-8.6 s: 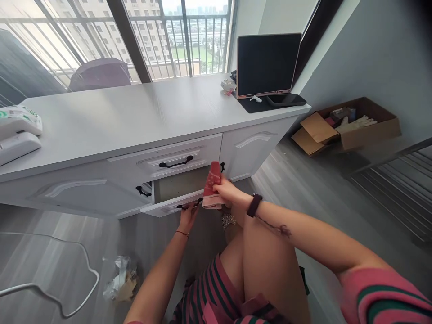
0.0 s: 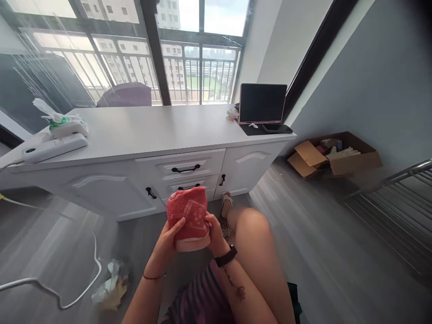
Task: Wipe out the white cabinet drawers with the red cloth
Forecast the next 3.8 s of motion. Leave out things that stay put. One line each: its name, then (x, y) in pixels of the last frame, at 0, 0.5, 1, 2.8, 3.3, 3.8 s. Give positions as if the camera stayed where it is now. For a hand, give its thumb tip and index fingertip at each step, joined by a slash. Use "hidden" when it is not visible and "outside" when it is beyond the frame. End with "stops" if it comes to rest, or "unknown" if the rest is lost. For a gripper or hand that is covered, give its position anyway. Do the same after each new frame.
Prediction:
red cloth: (188, 217) (207, 197) (228, 186) (253, 189) (276, 209) (295, 250)
white drawer with black handle: (185, 167) (185, 167) (184, 168) (189, 209) stops
left hand: (182, 215)/(183, 211) (187, 204)/(179, 192) (182, 170)/(180, 168) (191, 212)/(189, 213) stops
right hand: (202, 211)/(195, 214) (209, 191)/(209, 187) (231, 180)/(231, 181) (252, 183)/(254, 182) (286, 208)/(280, 204) (313, 250)/(302, 244)

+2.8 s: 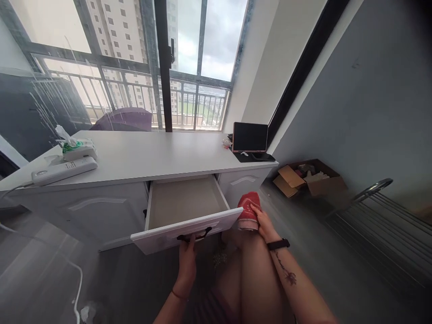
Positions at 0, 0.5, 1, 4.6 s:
red cloth: (249, 211) (270, 228) (290, 265) (148, 237)
right hand: (248, 204)/(249, 204) (278, 227)/(273, 223) (303, 264)/(294, 259) (164, 239)/(153, 246)

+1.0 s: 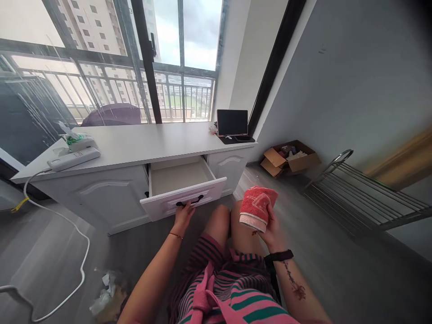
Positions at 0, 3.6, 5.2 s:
red cloth: (257, 207) (154, 200) (159, 206)
right hand: (265, 204)/(260, 203) (166, 201)/(158, 206) (168, 204)/(162, 202)

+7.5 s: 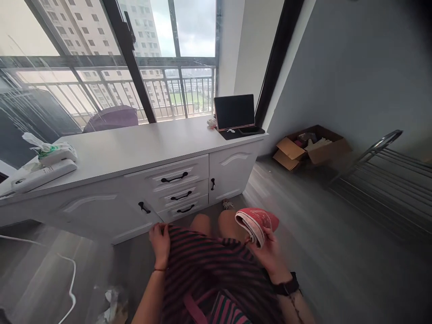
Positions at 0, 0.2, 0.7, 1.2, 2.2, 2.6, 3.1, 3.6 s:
red cloth: (257, 223) (267, 234) (273, 230) (205, 264) (238, 227) (227, 221) (240, 195) (193, 189)
white drawer with black handle: (180, 195) (180, 195) (180, 195) (180, 195) (181, 196) (183, 208) (185, 215) (185, 219)
left hand: (170, 226)/(169, 225) (209, 245)/(210, 236) (250, 255)/(256, 243) (200, 265)/(203, 262) (178, 197)/(179, 197) (183, 212)/(180, 214) (185, 217)/(181, 220) (186, 222)/(183, 226)
right hand: (258, 229)/(256, 225) (267, 236)/(266, 232) (275, 233)/(271, 229) (213, 267)/(207, 257) (243, 226)/(234, 226) (238, 216)/(228, 217) (243, 194)/(239, 193) (203, 195)/(196, 190)

